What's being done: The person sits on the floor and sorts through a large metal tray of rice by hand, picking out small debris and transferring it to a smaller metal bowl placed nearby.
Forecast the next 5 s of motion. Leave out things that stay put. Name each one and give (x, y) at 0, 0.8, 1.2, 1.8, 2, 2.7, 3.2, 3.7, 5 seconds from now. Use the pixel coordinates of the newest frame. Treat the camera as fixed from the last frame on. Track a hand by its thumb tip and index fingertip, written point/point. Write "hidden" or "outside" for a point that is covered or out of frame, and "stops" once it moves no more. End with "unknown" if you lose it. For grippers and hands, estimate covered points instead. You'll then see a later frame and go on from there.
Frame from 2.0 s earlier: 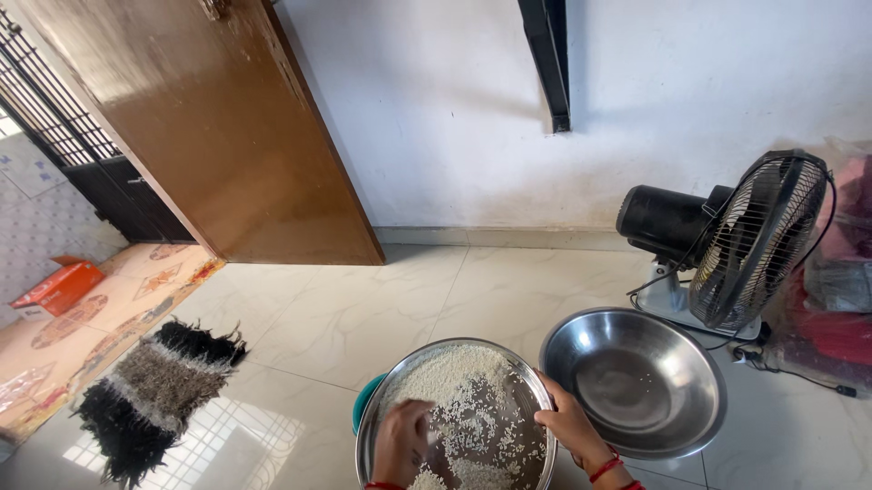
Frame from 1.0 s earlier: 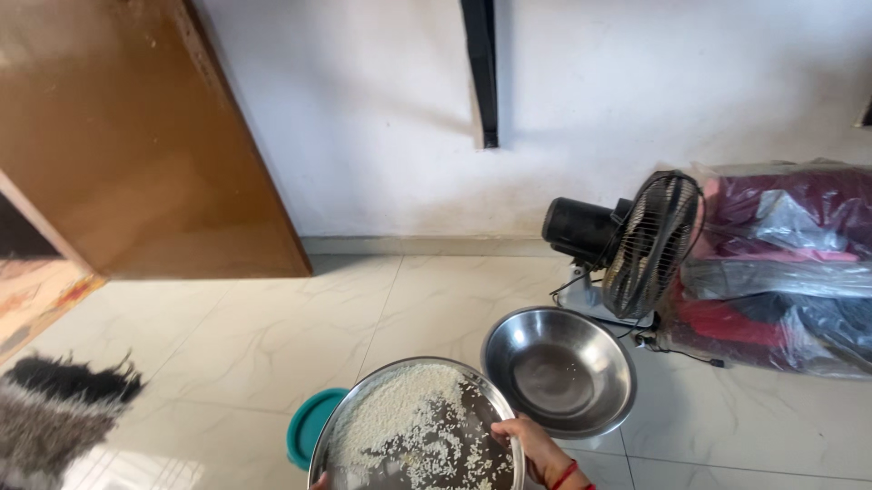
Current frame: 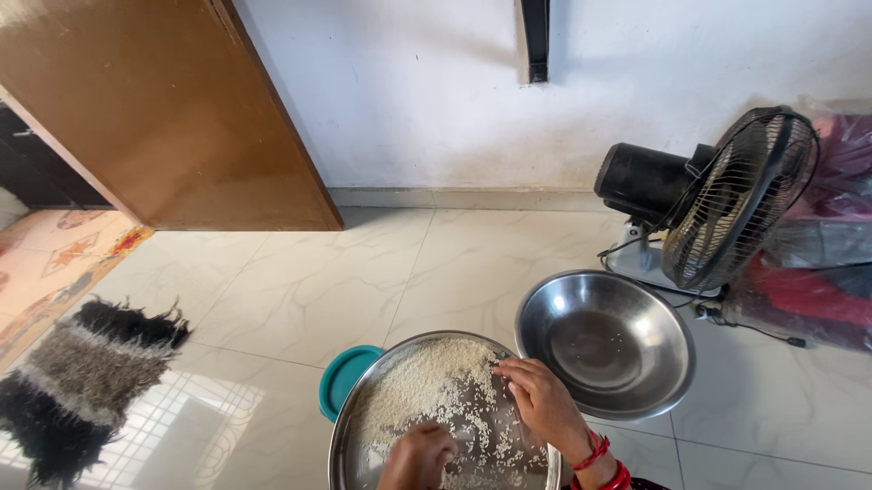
left hand: (450, 445)/(454, 455) (471, 427)/(483, 422) (458, 402)/(468, 396) (433, 419)/(452, 413) (440, 429)/(461, 426) (443, 435)/(461, 439) (448, 447)/(456, 449) (466, 475)/(468, 453) (549, 462)/(542, 418)
right hand: (511, 384)/(497, 370) (543, 381)/(527, 351) (543, 380)/(525, 352) (534, 382)/(521, 358) (525, 384)/(512, 367) (520, 388)/(508, 375) (518, 388)/(507, 377) (520, 390)/(507, 379) (522, 382)/(511, 364)

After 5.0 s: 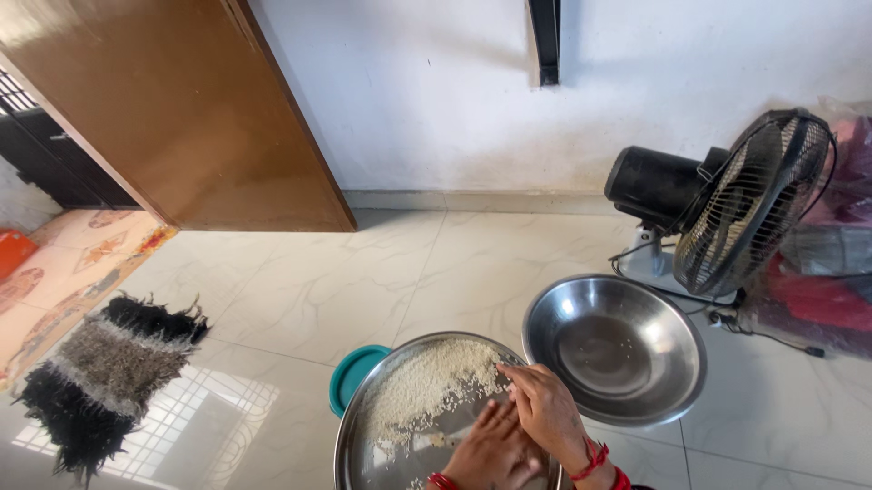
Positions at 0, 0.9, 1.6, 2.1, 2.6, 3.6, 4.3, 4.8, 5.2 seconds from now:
large round metal tray of rice: (448, 431) (448, 432) (449, 430) (448, 431) (448, 432) (442, 412) (447, 429) stops
left hand: (539, 464)/(533, 420) (430, 395)/(440, 388) (442, 403)/(458, 398) (489, 443)/(492, 448) (484, 449)/(491, 451) (472, 419)/(472, 412) (458, 418)/(468, 409) (458, 430)/(476, 427) (431, 425)/(448, 414)

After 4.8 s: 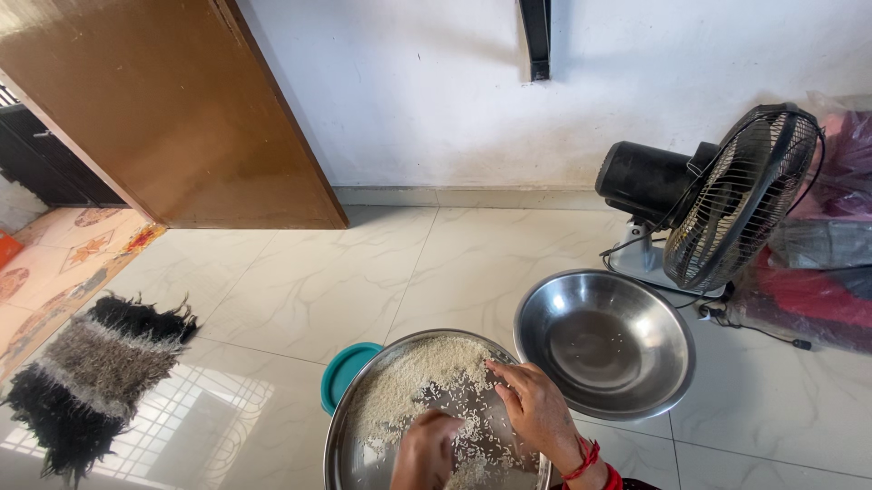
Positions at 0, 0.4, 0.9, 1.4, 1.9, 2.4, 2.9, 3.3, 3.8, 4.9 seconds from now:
left hand: (449, 429)/(466, 426) (422, 425)/(439, 413) (436, 434)/(448, 435) (439, 434)/(454, 429) (494, 489)/(492, 486) (431, 446)/(442, 438) (446, 454)/(457, 443) (500, 480)/(491, 430) (533, 468)/(540, 433) (468, 405)/(467, 408)
right hand: (497, 387)/(491, 362) (499, 387)/(491, 363) (499, 386)/(490, 363) (501, 386)/(492, 364) (501, 387)/(492, 363) (500, 387)/(491, 363) (500, 385)/(493, 363) (503, 375)/(500, 355) stops

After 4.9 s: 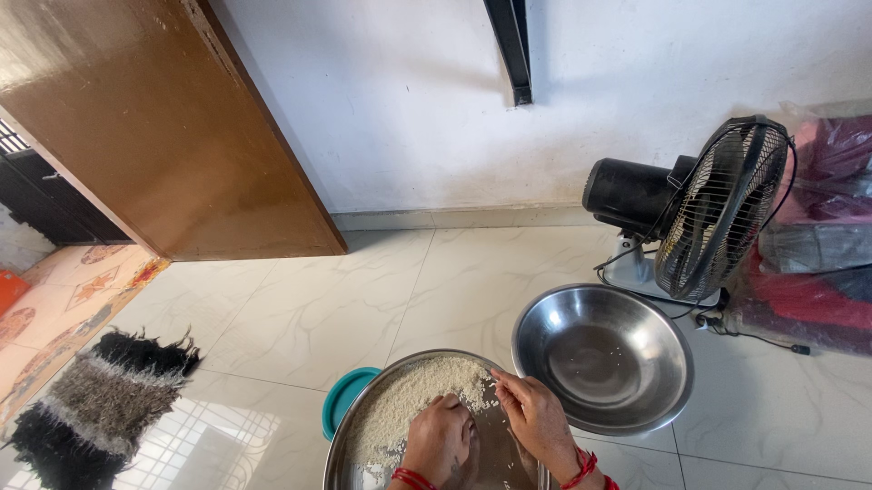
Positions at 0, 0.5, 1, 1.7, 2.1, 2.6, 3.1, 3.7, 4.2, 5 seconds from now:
left hand: (467, 425)/(465, 428) (467, 423)/(466, 418) (487, 397)/(485, 403) (390, 339)/(362, 324) (475, 399)/(487, 394) (442, 410)/(451, 405) (447, 420)/(454, 412) (416, 437)/(437, 420) (442, 450)/(459, 433) (451, 445)/(472, 433)
right hand: (498, 391)/(495, 370) (498, 394)/(495, 372) (495, 402)/(492, 389) (499, 395)/(499, 387) stops

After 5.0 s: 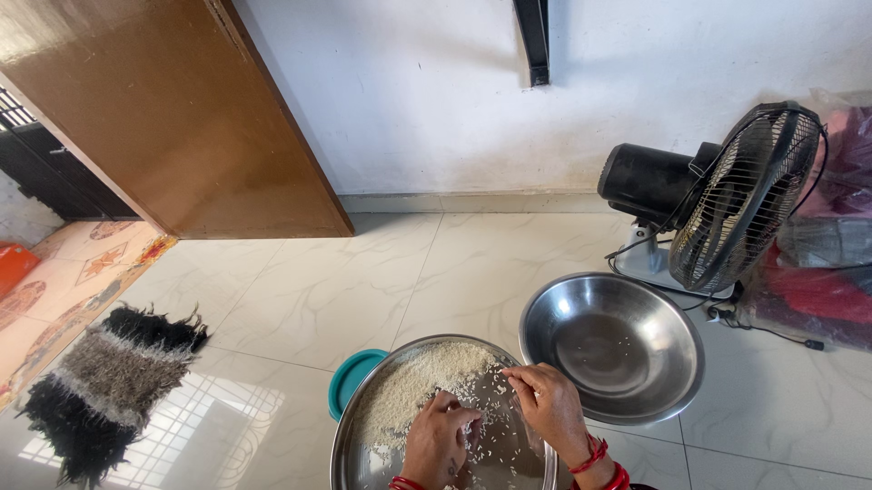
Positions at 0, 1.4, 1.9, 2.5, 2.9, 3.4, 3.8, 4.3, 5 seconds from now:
left hand: (458, 429)/(478, 418) (504, 381)/(503, 386) (471, 398)/(474, 399) (459, 442)/(462, 426) (489, 463)/(485, 432) (504, 469)/(489, 419) (534, 441)/(513, 397) (440, 411)/(458, 406) (466, 409)/(474, 410)
right hand: (511, 379)/(508, 372) (508, 387)/(506, 379) (575, 350)/(577, 350) (562, 353)/(562, 349) (527, 370)/(525, 364) stops

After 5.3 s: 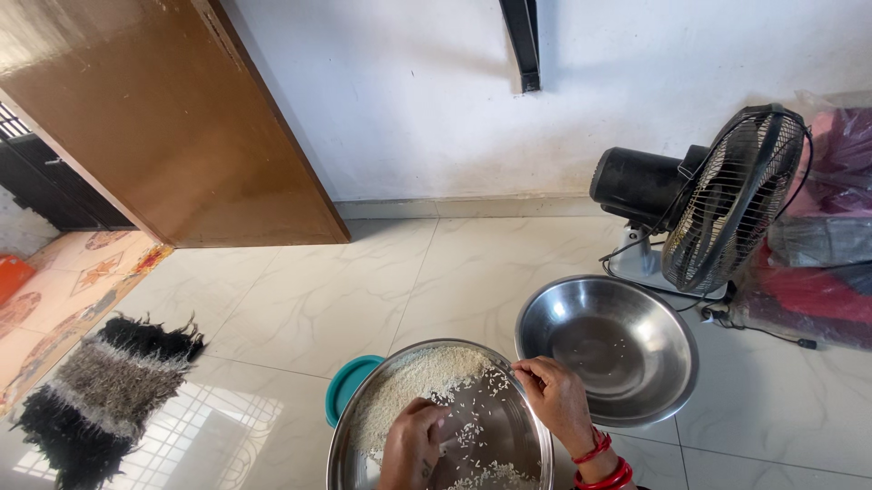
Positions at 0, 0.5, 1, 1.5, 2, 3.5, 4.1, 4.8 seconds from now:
left hand: (437, 419)/(451, 411) (435, 436)/(455, 425) (430, 443)/(440, 436) (446, 457)/(458, 464) (448, 460)/(465, 453) (527, 447)/(523, 422) (472, 413)/(489, 404) (438, 444)/(455, 435)

